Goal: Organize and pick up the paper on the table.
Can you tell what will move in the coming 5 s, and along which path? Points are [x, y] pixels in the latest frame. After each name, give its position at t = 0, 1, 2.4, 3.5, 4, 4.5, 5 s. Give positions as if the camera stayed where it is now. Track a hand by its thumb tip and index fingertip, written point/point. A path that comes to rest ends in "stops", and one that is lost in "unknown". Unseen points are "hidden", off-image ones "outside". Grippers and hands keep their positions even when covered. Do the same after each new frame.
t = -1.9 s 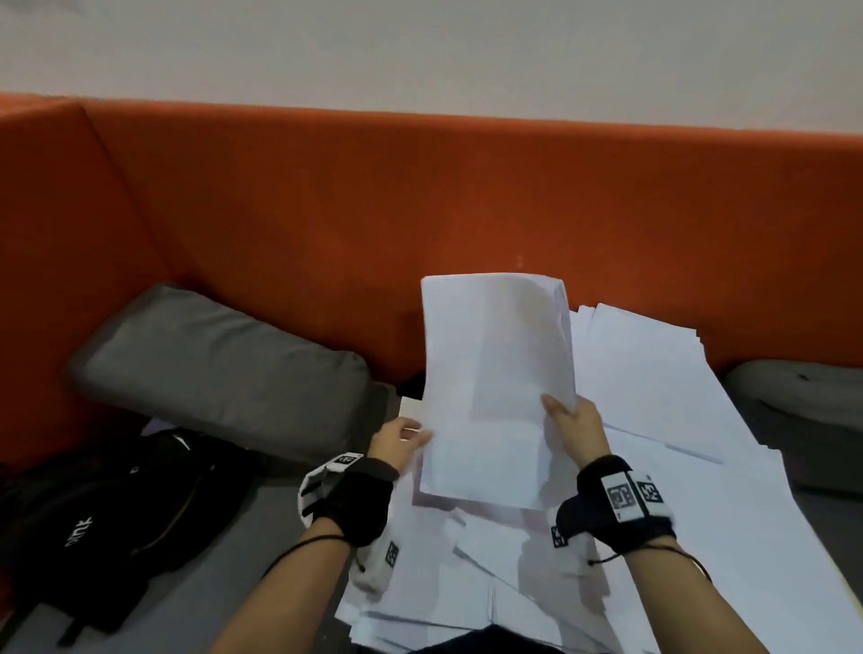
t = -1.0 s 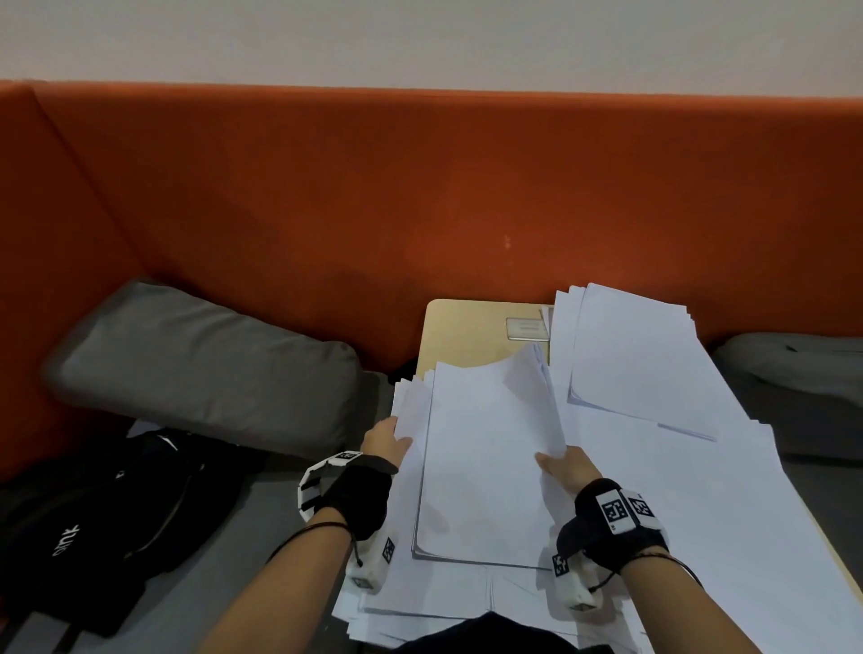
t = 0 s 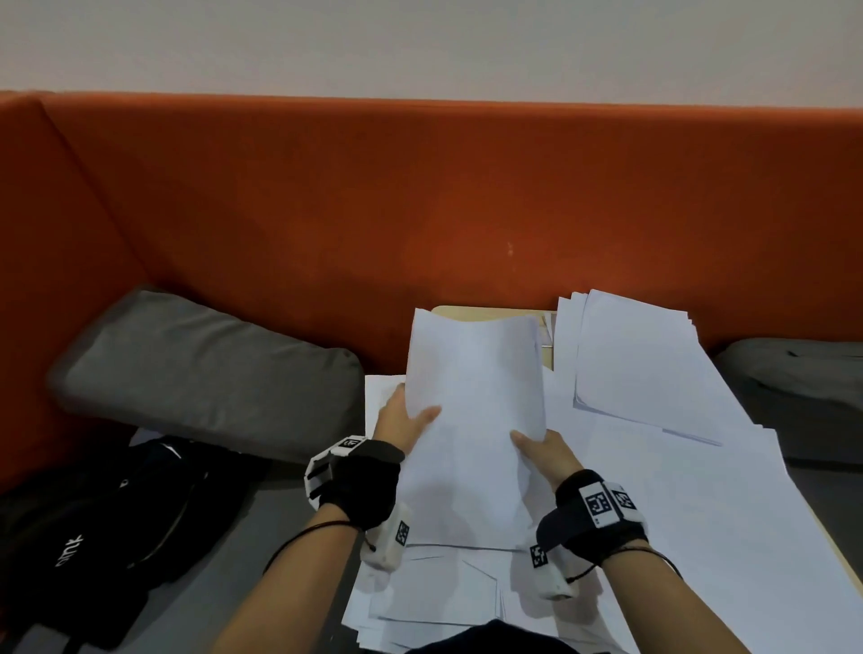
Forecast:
stack of white paper sheets: [473, 425] [511, 434] [589, 237] [520, 390] [526, 371] [508, 474] [512, 479]
left hand: [435, 402]/[424, 388] [422, 409]/[427, 395] [470, 276]/[452, 248] [461, 358]/[464, 354] [451, 417]/[443, 404] [420, 453]/[407, 437] [444, 457]/[436, 457]
right hand: [511, 435]/[519, 439] [557, 446]/[565, 455] [612, 298]/[636, 281] [560, 370]/[567, 367] [569, 379]/[571, 378] [558, 463]/[568, 466] [565, 467]/[574, 471]

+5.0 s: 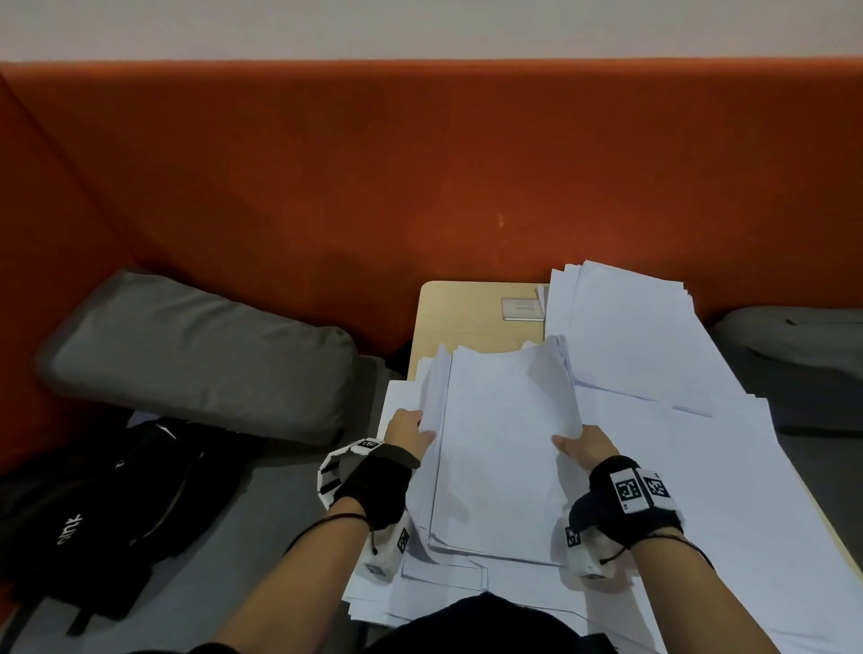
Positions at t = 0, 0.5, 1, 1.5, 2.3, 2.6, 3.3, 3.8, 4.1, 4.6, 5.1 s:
stack of white paper sheets: [502, 452] [527, 420] [491, 398] [543, 304] [502, 359] [498, 358] [498, 454] [499, 457] [500, 456] [518, 415] [495, 419]
left hand: [432, 433]/[425, 432] [388, 388]/[397, 382] [448, 369]/[443, 339] [474, 294]/[445, 285] [449, 313]/[425, 285] [447, 312]/[421, 290] [400, 436]/[375, 398] [390, 423]/[392, 411] [413, 438]/[397, 416] [405, 377]/[402, 359] [434, 408]/[410, 394]
right hand: [554, 440]/[564, 443] [576, 419]/[582, 426] [528, 393]/[537, 393] [579, 319]/[578, 315] [544, 333]/[549, 325] [541, 349]/[542, 340] [548, 437]/[559, 440] [547, 438]/[558, 441] [547, 436]/[559, 439] [572, 407]/[580, 409] [541, 414]/[550, 418]

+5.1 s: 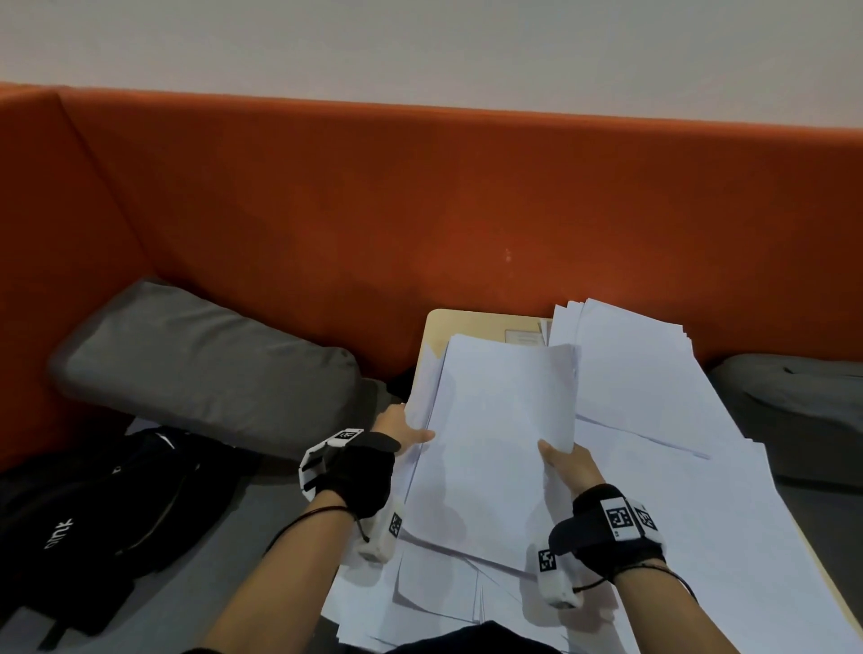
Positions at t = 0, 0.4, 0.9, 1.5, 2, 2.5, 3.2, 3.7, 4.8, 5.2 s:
stack of white paper sheets: [494, 448] [507, 435] [529, 367] [555, 366] [526, 350] [508, 391] [506, 372] [497, 374] [517, 399] [501, 475]
left hand: [434, 432]/[412, 417] [416, 382]/[414, 374] [447, 354]/[447, 344] [487, 365]/[496, 345] [452, 349]/[450, 340] [459, 340]/[461, 333] [464, 327]/[464, 310] [452, 331]/[450, 305] [407, 435]/[385, 407] [391, 459]/[392, 436]
right hand: [540, 445]/[548, 450] [558, 442]/[566, 446] [577, 387]/[576, 382] [581, 394]/[554, 389] [568, 353]/[588, 339] [565, 362]/[576, 341] [548, 348]/[551, 345] [534, 361]/[541, 356] [562, 397]/[565, 400] [552, 471]/[560, 476]

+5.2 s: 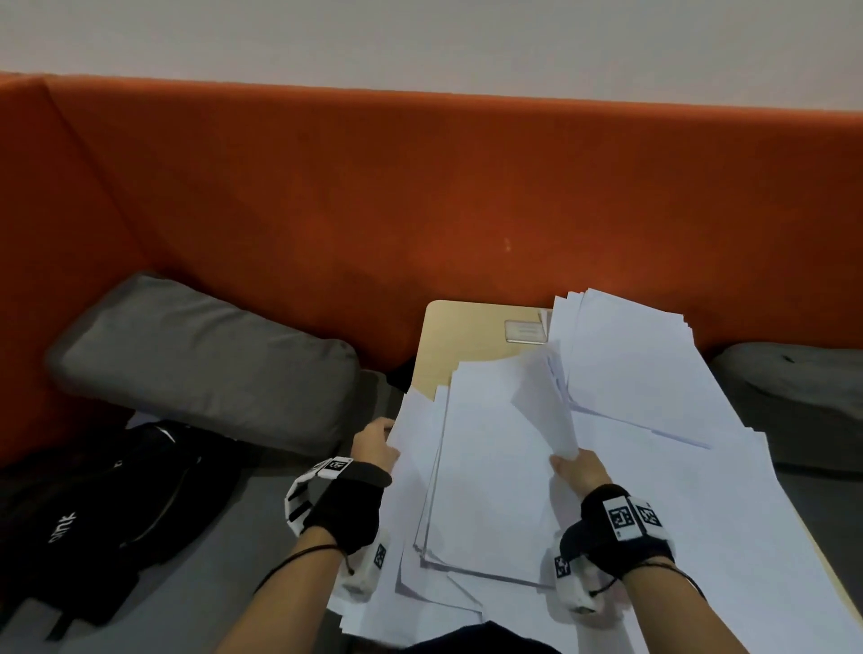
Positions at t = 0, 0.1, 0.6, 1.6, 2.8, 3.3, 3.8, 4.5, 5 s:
stack of white paper sheets: [502, 465] [500, 465] [500, 466] [499, 466] [500, 464] [507, 463] [505, 460] [507, 428] [519, 337]
left hand: [392, 451]/[393, 428] [391, 448]/[394, 423] [408, 461]/[405, 422] [407, 463]/[397, 450] [410, 457]/[404, 456] [410, 427]/[404, 418] [387, 326]/[388, 322] [451, 392]/[438, 377] [448, 343]/[416, 285]
right hand: [553, 461]/[561, 466] [553, 462]/[560, 467] [552, 461]/[558, 467] [551, 461]/[556, 466] [552, 460]/[558, 465] [560, 463]/[570, 466] [560, 458]/[568, 466] [546, 422]/[543, 432] [562, 366]/[568, 352]

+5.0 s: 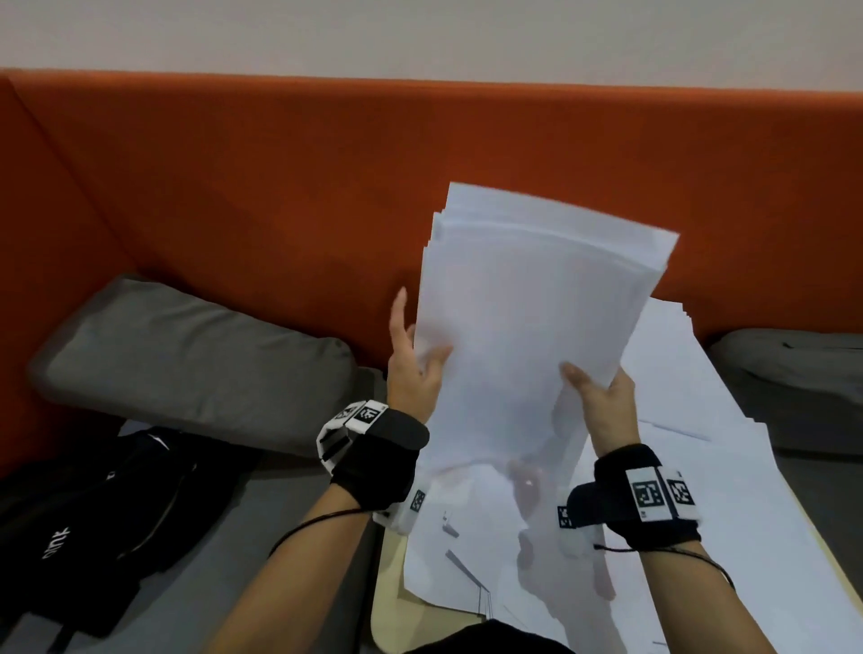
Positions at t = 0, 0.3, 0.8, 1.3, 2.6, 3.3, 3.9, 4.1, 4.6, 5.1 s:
stack of white paper sheets: [519, 337] [505, 377] [509, 367] [515, 367] [530, 439] [509, 476] [510, 475] [510, 476] [520, 470] [516, 469]
left hand: [446, 346]/[411, 288] [454, 334]/[404, 278] [466, 338]/[459, 313] [465, 328]/[462, 310] [431, 417]/[419, 405] [441, 430]/[436, 432] [439, 435]/[430, 438] [444, 443]/[432, 442] [426, 389]/[430, 369] [430, 327]/[437, 302]
right hand: [563, 365]/[569, 351] [553, 362]/[565, 346] [547, 347]/[554, 342] [558, 336]/[572, 318] [583, 405]/[589, 408] [566, 445]/[574, 450] [567, 445]/[572, 453] [567, 445]/[573, 452] [578, 448]/[580, 455] [568, 429]/[570, 438]

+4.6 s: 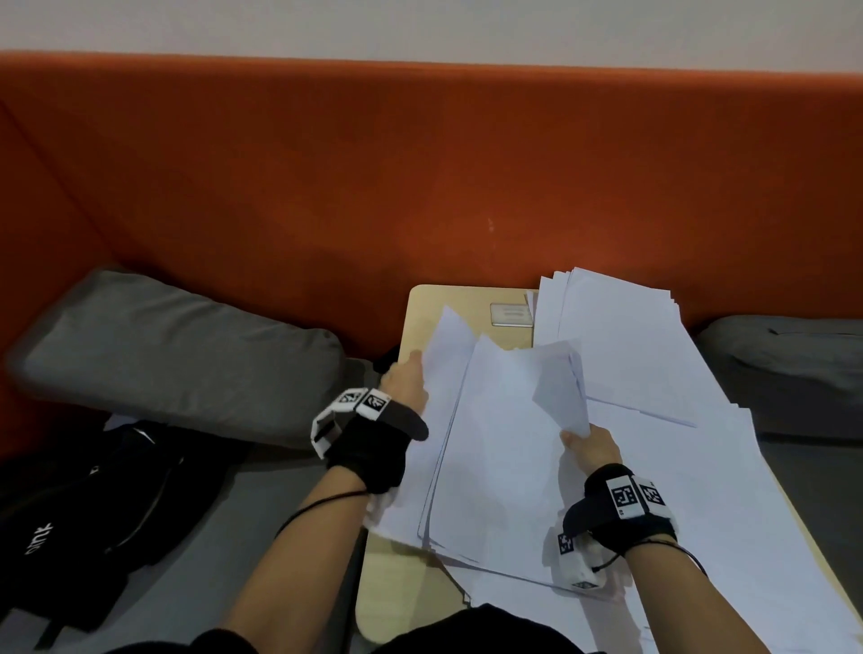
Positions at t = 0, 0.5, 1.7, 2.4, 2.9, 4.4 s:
stack of white paper sheets: [507, 458] [502, 457] [501, 354] [494, 350] [496, 354] [493, 360]
left hand: [411, 380]/[415, 359] [413, 316]/[420, 291] [455, 314]/[414, 287] [435, 295]/[423, 280] [416, 243]/[409, 284] [414, 240]/[413, 253]
right hand: [564, 436]/[567, 443] [554, 417]/[556, 426] [550, 342]/[563, 329] [539, 321]/[542, 323] [594, 261]/[587, 329] [606, 253]/[569, 273]

